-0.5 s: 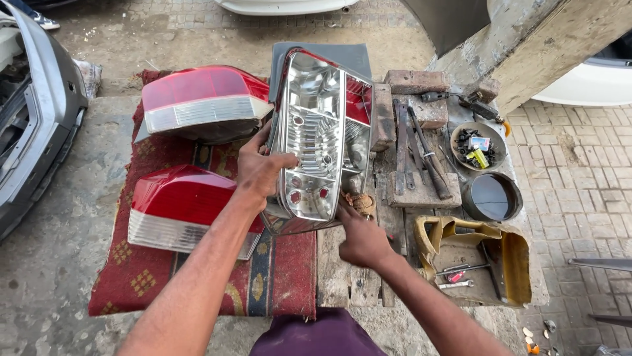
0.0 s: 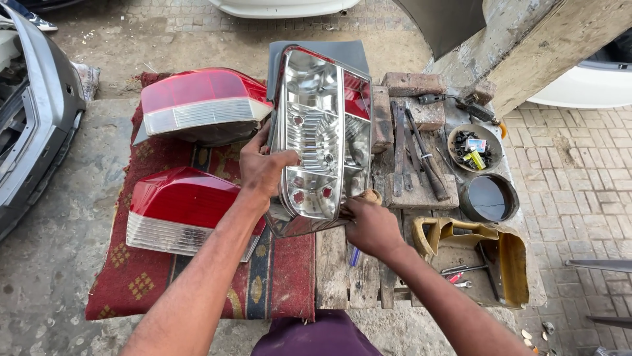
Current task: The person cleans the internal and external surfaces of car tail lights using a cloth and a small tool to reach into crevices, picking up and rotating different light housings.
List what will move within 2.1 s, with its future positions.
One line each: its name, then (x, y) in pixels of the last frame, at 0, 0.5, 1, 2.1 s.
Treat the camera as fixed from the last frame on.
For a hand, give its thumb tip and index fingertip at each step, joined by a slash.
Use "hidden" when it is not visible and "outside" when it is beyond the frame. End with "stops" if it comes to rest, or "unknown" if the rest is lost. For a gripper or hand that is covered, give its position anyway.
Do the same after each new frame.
chrome tail light housing: (320, 138) (333, 141) (338, 143) (344, 141)
tan cleaning cloth: (365, 200) (327, 204) (330, 212) (330, 212)
left hand: (298, 160)/(279, 118) (312, 174)/(291, 128) (313, 177)/(296, 129) (319, 168)/(302, 126)
right hand: (350, 226)/(344, 216) (316, 235)/(312, 198) (316, 256)/(302, 214) (331, 236)/(320, 219)

